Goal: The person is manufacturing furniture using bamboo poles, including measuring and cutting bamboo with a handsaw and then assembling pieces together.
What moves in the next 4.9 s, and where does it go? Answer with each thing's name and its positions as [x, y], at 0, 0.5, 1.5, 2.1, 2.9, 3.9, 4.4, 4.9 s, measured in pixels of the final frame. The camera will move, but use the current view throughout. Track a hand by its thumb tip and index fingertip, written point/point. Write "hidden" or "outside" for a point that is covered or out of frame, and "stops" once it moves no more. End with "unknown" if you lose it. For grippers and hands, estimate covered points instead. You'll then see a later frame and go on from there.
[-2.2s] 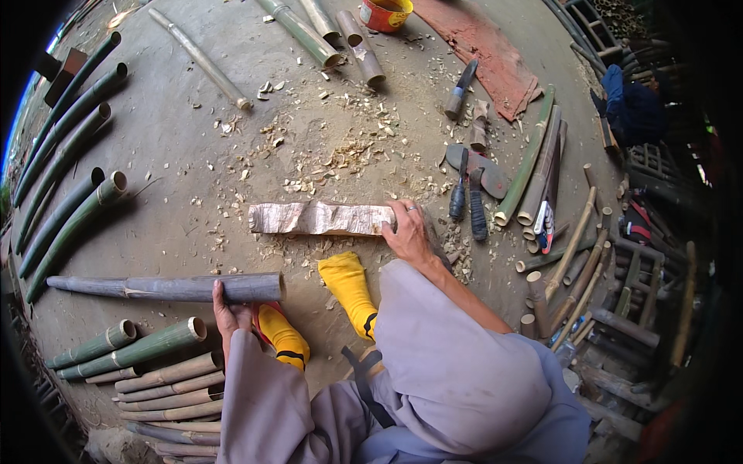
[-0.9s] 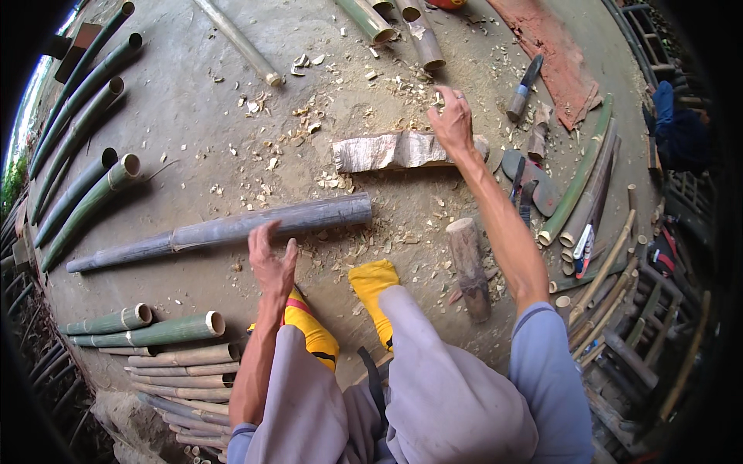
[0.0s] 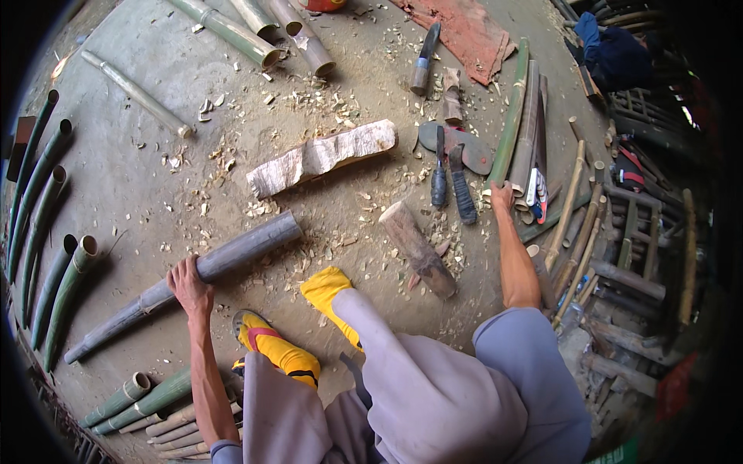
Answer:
long dark gray bamboo pole: [186, 280] [181, 281] [158, 288] stops
partly shaved green bamboo pole: [513, 116] [521, 113] [187, 255] [160, 332] [338, 410] [587, 252] [619, 158] [400, 269]
short brown bamboo piece with hole: [304, 37] [304, 37] [304, 37] [338, 93] [342, 306] [320, 179] [313, 184] [313, 184]
left hand: [201, 281]/[194, 256] [202, 284]/[193, 259] [100, 338]/[100, 325] [96, 437]/[88, 421] unknown
right hand: [491, 182]/[510, 178] [502, 151]/[492, 157] [340, 73]/[352, 57] [411, 122]/[403, 96] [290, 237]/[276, 140] [462, 202]/[471, 157] [486, 200]/[493, 157] [505, 257]/[508, 235]

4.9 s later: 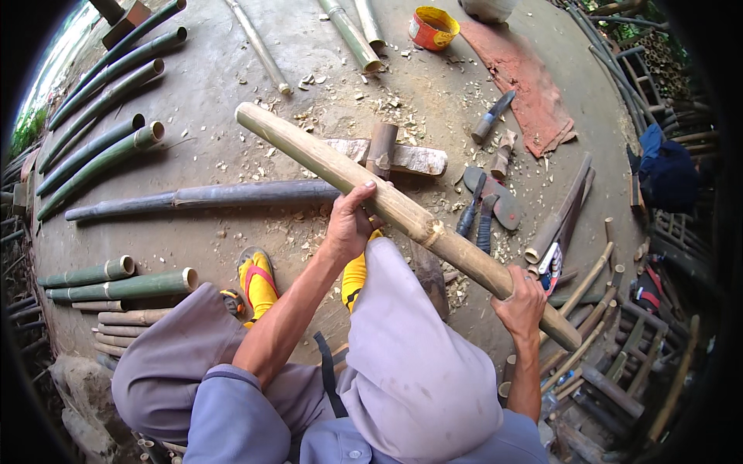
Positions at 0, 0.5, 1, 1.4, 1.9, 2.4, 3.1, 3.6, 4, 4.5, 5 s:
partly shaved green bamboo pole: [412, 220] [333, 193] [305, 125] [248, 109] stops
short brown bamboo piece with hole: [381, 153] [381, 153] [381, 153] [363, 182] [366, 135] [263, 224] stops
left hand: [369, 185]/[380, 180] [350, 194]/[347, 192] [287, 227]/[286, 223] [280, 262]/[279, 259] [273, 296]/[271, 290] [151, 427]/[141, 419] [224, 366]/[214, 377] [248, 374]/[252, 379] [256, 385]/[260, 382] [258, 443]/[244, 455] [280, 438]/[281, 453]
right hand: [502, 293]/[510, 271] [441, 294]/[455, 275] [343, 159]/[362, 131] [381, 174]/[394, 157] [367, 176]/[394, 169] [378, 61]/[378, 46] [240, 164]/[227, 145] [254, 165]/[243, 146] stops

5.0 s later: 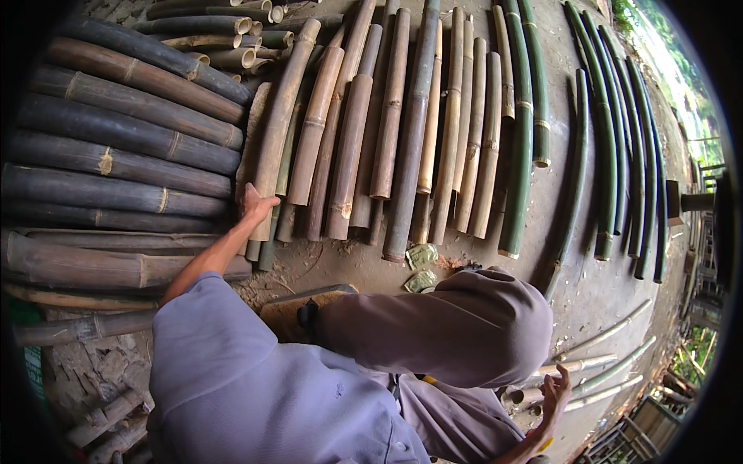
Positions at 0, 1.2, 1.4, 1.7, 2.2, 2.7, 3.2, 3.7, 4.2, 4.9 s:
partly shaved green bamboo pole: [575, 367] [554, 371] [565, 358] [560, 336] [598, 377] outside outside outside [535, 458] [562, 446]
short brown bamboo piece with hole: [526, 396] [526, 396] [526, 396] [526, 396] [526, 396] [526, 396] [564, 401] [532, 356] [535, 354] [538, 334]
left hand: [275, 200]/[249, 181] [515, 317]/[520, 313] [518, 358]/[524, 344] [502, 292]/[527, 282] [605, 257]/[627, 249] [525, 391]/[526, 372] [517, 374]/[534, 353] [476, 341]/[496, 323] [479, 351]/[489, 330] [478, 336]/[487, 309]
right hand: [549, 377]/[558, 366] [504, 362]/[509, 378] [500, 352]/[507, 352] [523, 377]/[546, 380] [579, 420]/[577, 426] [544, 460]/outside outside outside outside [579, 438]/[594, 441]

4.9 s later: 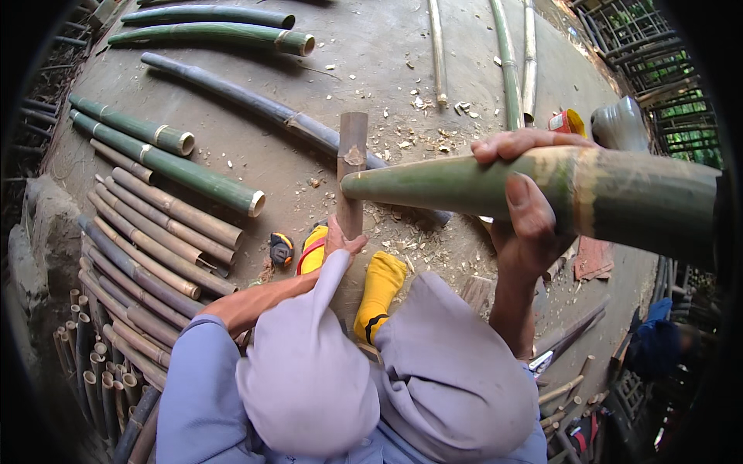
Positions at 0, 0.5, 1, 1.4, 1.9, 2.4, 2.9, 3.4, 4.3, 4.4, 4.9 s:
partly shaved green bamboo pole: [546, 188] [400, 139] [387, 182] [354, 179] [377, 192] [396, 194] [417, 212] [414, 215] [443, 106] [540, 154] [617, 346]
short brown bamboo piece with hole: [351, 180] [329, 211] [334, 209] [335, 212] [265, 232] [268, 231] [269, 226] [274, 228] [378, 271] [418, 282] [543, 288]
left hand: [366, 237]/[341, 216] [351, 257]/[325, 246] [356, 254]/[331, 244] [354, 256]/[332, 245] [347, 265]/[322, 245] [337, 265]/[316, 243] [326, 266]/[309, 245] [323, 259]/[308, 238] [375, 265]/[375, 244] [360, 257]/[362, 234] [359, 224]/[365, 193]
right hand: [516, 185]/[557, 126] [325, 177]/[352, 124] [320, 202]/[352, 138] [294, 202]/[314, 148] [326, 209]/[371, 127] [337, 215]/[366, 150] [342, 222]/[374, 165] [347, 225]/[373, 168] [369, 90]/[477, 18] [527, 87]/[583, 75] [612, 339]/[640, 322]

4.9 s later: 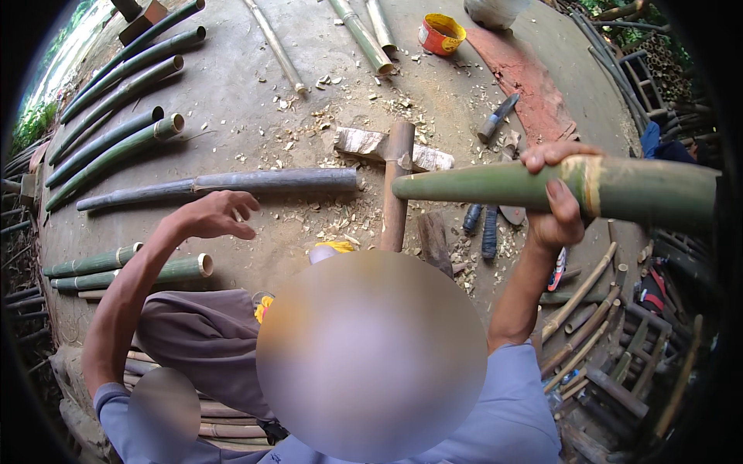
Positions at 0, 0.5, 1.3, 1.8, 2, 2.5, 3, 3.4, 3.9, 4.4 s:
partly shaved green bamboo pole: [569, 186] [553, 248] [556, 215] [523, 224] [517, 215] [533, 208] [530, 210] [513, 223] [511, 217] [527, 202]
short brown bamboo piece with hole: [397, 186] [389, 208] [389, 183] [386, 194] stops
left hand: [254, 237]/[256, 209] [398, 237]/[386, 221] [389, 213]/[375, 202] [373, 200]/[372, 203] [394, 135]/[384, 116] [432, 221]/[463, 175] [460, 214]/[465, 191] [452, 221]/[459, 198] [455, 216]/[458, 191] [475, 213]/[475, 179]
right hand: [554, 183]/[580, 138] [562, 256]/[583, 219] [521, 204]/[542, 181] [532, 230]/[561, 207] [521, 222]/[555, 197] [525, 204]/[555, 169] [522, 202]/[556, 172] [496, 227]/[536, 182] [505, 223]/[541, 178] [524, 219]/[556, 161]

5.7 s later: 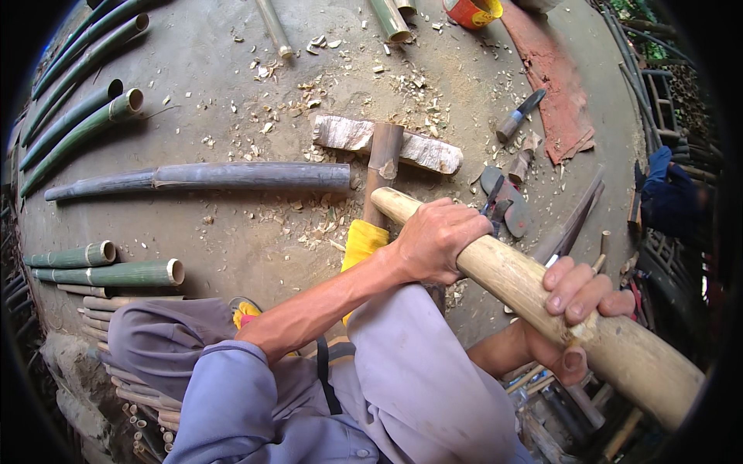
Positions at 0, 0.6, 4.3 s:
partly shaved green bamboo pole: [546, 302] [619, 302] [539, 337]
left hand: [471, 263]/[484, 233] [436, 262]/[464, 212] [370, 336]/[367, 316]

